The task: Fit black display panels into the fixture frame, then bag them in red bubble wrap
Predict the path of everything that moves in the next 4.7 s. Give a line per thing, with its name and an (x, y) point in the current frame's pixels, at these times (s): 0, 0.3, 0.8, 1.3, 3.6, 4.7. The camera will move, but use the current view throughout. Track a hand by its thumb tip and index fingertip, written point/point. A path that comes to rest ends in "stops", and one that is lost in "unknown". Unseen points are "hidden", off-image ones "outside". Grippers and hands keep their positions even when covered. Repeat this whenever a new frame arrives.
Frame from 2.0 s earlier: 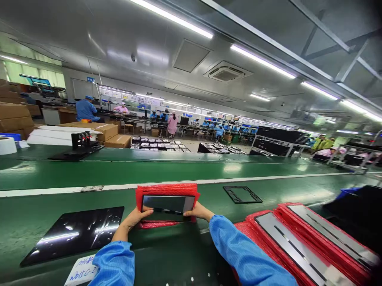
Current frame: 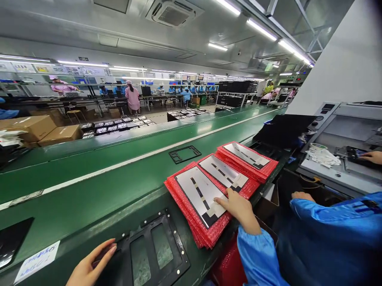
black display panel with silver back: (203, 194) (204, 189) (147, 272) (124, 256) (137, 257) (126, 233)
clear protective film: hidden hidden hidden hidden outside (106, 224)
left hand: (114, 246)/(116, 240) (102, 251)/(106, 245) (87, 285)/(73, 235) (83, 271)/(88, 285) outside (93, 238)/(99, 217)
right hand: (217, 197)/(225, 197) (225, 185)/(225, 188) (179, 223)/(178, 225) (164, 225)/(155, 222) (164, 226)/(158, 222) (151, 223)/(150, 207)

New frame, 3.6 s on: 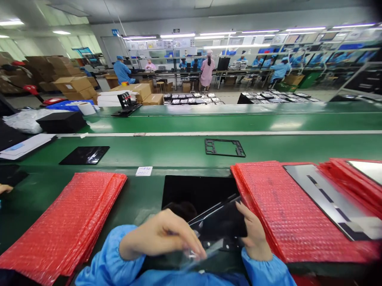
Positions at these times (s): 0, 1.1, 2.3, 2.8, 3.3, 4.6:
black display panel with silver back: (203, 211) (205, 190) hidden (198, 184) (244, 182) (199, 215)
thin black plastic frame: (224, 148) (224, 148) hidden (185, 156) (192, 205) hidden
clear protective film: (206, 234) (197, 174) hidden hidden hidden hidden
left hand: (192, 243)/(203, 255) (189, 179)/(193, 167) unknown
right hand: (233, 205)/(225, 197) (223, 195)/(221, 181) unknown

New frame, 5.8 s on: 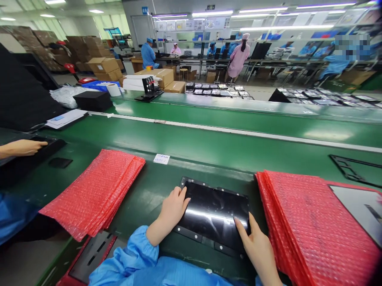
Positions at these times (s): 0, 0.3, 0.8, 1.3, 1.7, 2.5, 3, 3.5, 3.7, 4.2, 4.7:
black display panel with silver back: (215, 214) (217, 214) (219, 210) (219, 215) (223, 215) (222, 202) (230, 199) (227, 154) (215, 149) (204, 139) (204, 139)
red bubble wrap bag: (313, 226) (313, 226) (313, 226) (313, 226) (313, 226) (313, 226) (313, 226) (313, 226) (313, 226) (313, 226) (283, 219)
left hand: (187, 198)/(185, 188) (187, 196)/(185, 188) (188, 207)/(187, 188) (189, 211)/(186, 189) (183, 196)/(181, 183) (172, 180)/(179, 177) (195, 201)/(199, 194) (208, 148)/(205, 147) (200, 138)/(199, 141) (257, 180)/(250, 180) (289, 217)/(290, 212)
right hand: (237, 220)/(246, 212) (238, 219)/(248, 209) (230, 231)/(237, 206) (222, 212)/(227, 195) (212, 193)/(211, 188) (252, 229)/(242, 229) (256, 222)/(251, 208) (274, 259)/(263, 242) (312, 281)/(295, 258) (337, 237)/(341, 224) (291, 228)/(308, 215)

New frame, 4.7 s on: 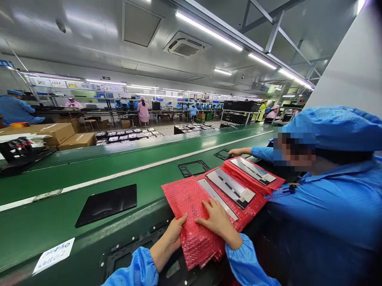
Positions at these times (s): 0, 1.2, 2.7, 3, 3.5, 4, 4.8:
black display panel with silver back: (216, 199) (160, 225) (138, 236) (140, 220) (142, 229) (145, 225) (170, 222)
thin black plastic frame: (193, 168) (193, 168) (193, 168) (174, 170) (160, 178) (111, 207) (127, 266)
red bubble wrap bag: (194, 216) outside outside stops
left hand: (191, 213)/(194, 208) outside (147, 181)/(141, 181) (166, 175)/(155, 172) (146, 172)/(146, 173) (91, 226)/(96, 217) (108, 272)/(114, 259)
right hand: (197, 219)/(202, 202) (174, 224)/(173, 211) (165, 220)/(160, 222) (171, 214)/(164, 212) (171, 214)/(163, 215) (172, 216)/(167, 215) (187, 230)/(187, 219)

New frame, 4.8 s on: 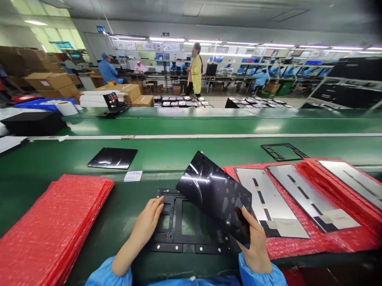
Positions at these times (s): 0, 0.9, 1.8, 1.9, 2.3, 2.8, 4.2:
black display panel with silver back: (216, 196) (185, 219) (187, 218) (187, 218) (185, 218) (188, 215) (185, 204)
left hand: (164, 206)/(166, 199) (162, 212)/(161, 203) (162, 214)/(161, 204) (161, 214)/(161, 204) (161, 212)/(161, 203) (165, 238)/(162, 204) (151, 200)/(153, 192)
right hand: (237, 215)/(235, 202) (210, 216)/(217, 202) (210, 218)/(219, 206) (210, 217)/(218, 205) (209, 217)/(212, 204) (211, 233)/(212, 204) (221, 211)/(218, 198)

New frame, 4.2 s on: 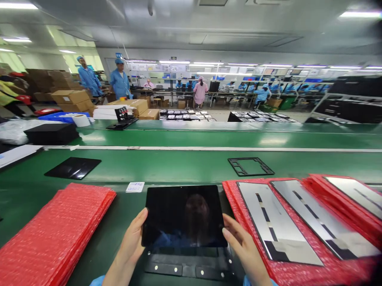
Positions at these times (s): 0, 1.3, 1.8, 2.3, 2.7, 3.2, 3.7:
black display panel with silver back: (184, 216) (186, 225) (183, 177) (175, 171) (170, 167) stops
black display panel with silver back: (276, 222) (276, 222) (276, 222) (276, 222) (272, 218) (279, 219) (195, 217)
left hand: (151, 212)/(154, 204) (167, 224)/(172, 217) (171, 178)/(169, 176) unknown
right hand: (222, 228)/(220, 214) (224, 232)/(218, 227) (270, 238)/(269, 231) (296, 237)/(317, 256) (302, 235)/(317, 250) (332, 241)/(321, 232) (218, 226)/(206, 245)

